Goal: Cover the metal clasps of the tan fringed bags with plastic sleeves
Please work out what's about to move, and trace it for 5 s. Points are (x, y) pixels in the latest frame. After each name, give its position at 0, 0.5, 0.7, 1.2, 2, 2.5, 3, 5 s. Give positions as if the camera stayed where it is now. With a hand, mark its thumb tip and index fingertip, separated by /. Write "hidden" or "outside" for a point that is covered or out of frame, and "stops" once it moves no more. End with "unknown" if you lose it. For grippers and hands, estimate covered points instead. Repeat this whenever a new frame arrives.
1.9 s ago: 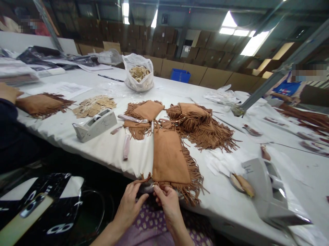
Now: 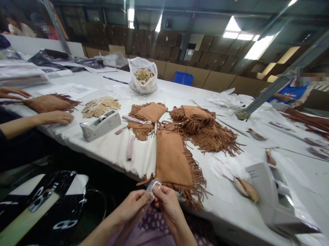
translucent plastic sleeve: (153, 188) (151, 189) (151, 189) (151, 189) (153, 187) (151, 191) (151, 194) hidden
left hand: (151, 191)/(153, 200) (150, 191)/(151, 201) (150, 191)/(151, 202) (150, 189)/(153, 184) (148, 190)/(156, 184) (147, 196)/(153, 186) (144, 195)/(145, 190) unknown
right hand: (153, 186)/(154, 194) (160, 178)/(156, 190) (152, 186)/(152, 194) (154, 180)/(151, 188) (153, 184)/(154, 187) (155, 179)/(155, 186) (157, 179)/(156, 187) outside/(323, 235)

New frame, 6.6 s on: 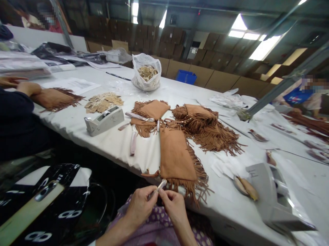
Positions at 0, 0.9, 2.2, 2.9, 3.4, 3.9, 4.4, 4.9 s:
tan fringed bag: (177, 156) (178, 157) (179, 158) (179, 161) (178, 161) (180, 160) (182, 161) (185, 161)
translucent plastic sleeve: (160, 186) (161, 187) (162, 188) (164, 196) (159, 197) hidden hidden hidden
left hand: (158, 191)/(162, 195) (157, 192)/(156, 180) (160, 192)/(161, 198) (164, 197)/(165, 198) (155, 177)/(154, 179) (151, 176)/(151, 174) (177, 182)/(179, 176) (188, 195)/(193, 175)
right hand: (159, 187)/(160, 199) (161, 187)/(162, 198) (164, 193)/(169, 182) (169, 193)/(166, 178) (177, 193)/(176, 187) (160, 176)/(158, 176) (174, 184)/(168, 178) (182, 184)/(177, 180)

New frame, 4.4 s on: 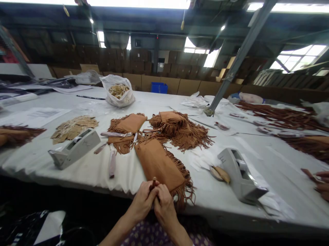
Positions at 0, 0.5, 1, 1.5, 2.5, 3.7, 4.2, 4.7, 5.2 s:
translucent plastic sleeve: hidden hidden hidden hidden (191, 198) (178, 183) (171, 188) (167, 194) (175, 188)
left hand: (157, 189)/(159, 183) (167, 198)/(170, 177) (167, 190)/(171, 187) (166, 189)/(167, 189) (166, 188)/(166, 192) (167, 191)/(169, 190) (164, 188)/(164, 191) (164, 189)/(163, 191) (161, 187)/(161, 190)
right hand: (155, 192)/(149, 188) (161, 189)/(157, 187) (168, 184)/(167, 182) (199, 192)/(202, 181) (192, 193)/(190, 195) (176, 182)/(173, 187) (164, 191)/(163, 196) (166, 196)/(163, 203) (176, 186)/(176, 190)

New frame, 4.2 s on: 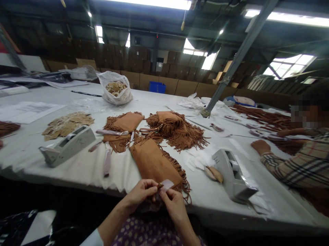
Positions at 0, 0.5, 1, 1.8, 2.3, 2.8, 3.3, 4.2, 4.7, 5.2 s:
translucent plastic sleeve: (166, 186) (161, 192) (170, 186) (166, 183) (158, 185) (133, 218) (138, 221) (140, 216) (142, 215) (142, 215)
left hand: (159, 187)/(159, 189) (159, 187)/(158, 190) (156, 186)/(156, 188) (158, 189)/(156, 189) (155, 196)/(150, 186) (137, 199)/(140, 216) (145, 207)/(145, 214) (146, 208)/(146, 203) (150, 197)/(149, 199) (149, 195)/(146, 195)
right hand: (159, 189)/(158, 194) (160, 194)/(157, 201) (171, 184)/(171, 188) (165, 181)/(163, 190) (152, 193)/(153, 196) (144, 210)/(139, 206) (157, 201)/(149, 192) (156, 203)/(147, 195) (157, 202)/(154, 188) (154, 203)/(149, 195)

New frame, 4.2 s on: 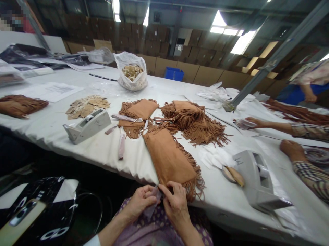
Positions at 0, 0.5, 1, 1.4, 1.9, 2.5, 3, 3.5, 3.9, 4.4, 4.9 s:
translucent plastic sleeve: (152, 204) (155, 203) (154, 204) (156, 194) (158, 186) (157, 185) (156, 188) (154, 203) (151, 204) (151, 201) (154, 198)
left hand: (159, 198)/(158, 192) (163, 189)/(162, 190) (162, 186)/(159, 185) (162, 184)/(159, 173) (160, 180)/(158, 168) (157, 178)/(158, 169) (160, 191)/(156, 196) (161, 189)/(160, 193) (160, 191)/(158, 193) (156, 185)/(154, 187) (160, 189)/(159, 197)
right hand: (169, 195)/(160, 185) (170, 195)/(168, 181) (167, 195)/(162, 186) (164, 195)/(163, 185) (162, 184)/(162, 186) (162, 184)/(162, 188) (164, 184)/(162, 188) (162, 195)/(159, 203) (160, 190)/(159, 195) (160, 187)/(161, 199) (161, 188)/(162, 200)

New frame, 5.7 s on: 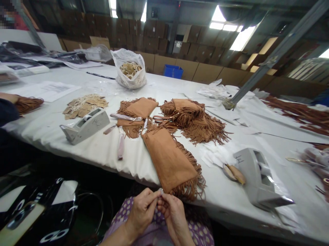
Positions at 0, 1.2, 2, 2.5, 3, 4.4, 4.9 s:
translucent plastic sleeve: (159, 195) (156, 202) (161, 197) (160, 198) (159, 197) hidden hidden
left hand: (156, 198)/(164, 194) (152, 206)/(154, 197) (163, 196)/(164, 200) (159, 198)/(164, 195) (161, 196)/(161, 196) unknown
right hand: (163, 191)/(161, 196) (162, 193)/(161, 201) (164, 195)/(163, 201) (163, 196)/(162, 203) (162, 196)/(162, 204) (309, 206)/(301, 207) (298, 195)/(293, 198)

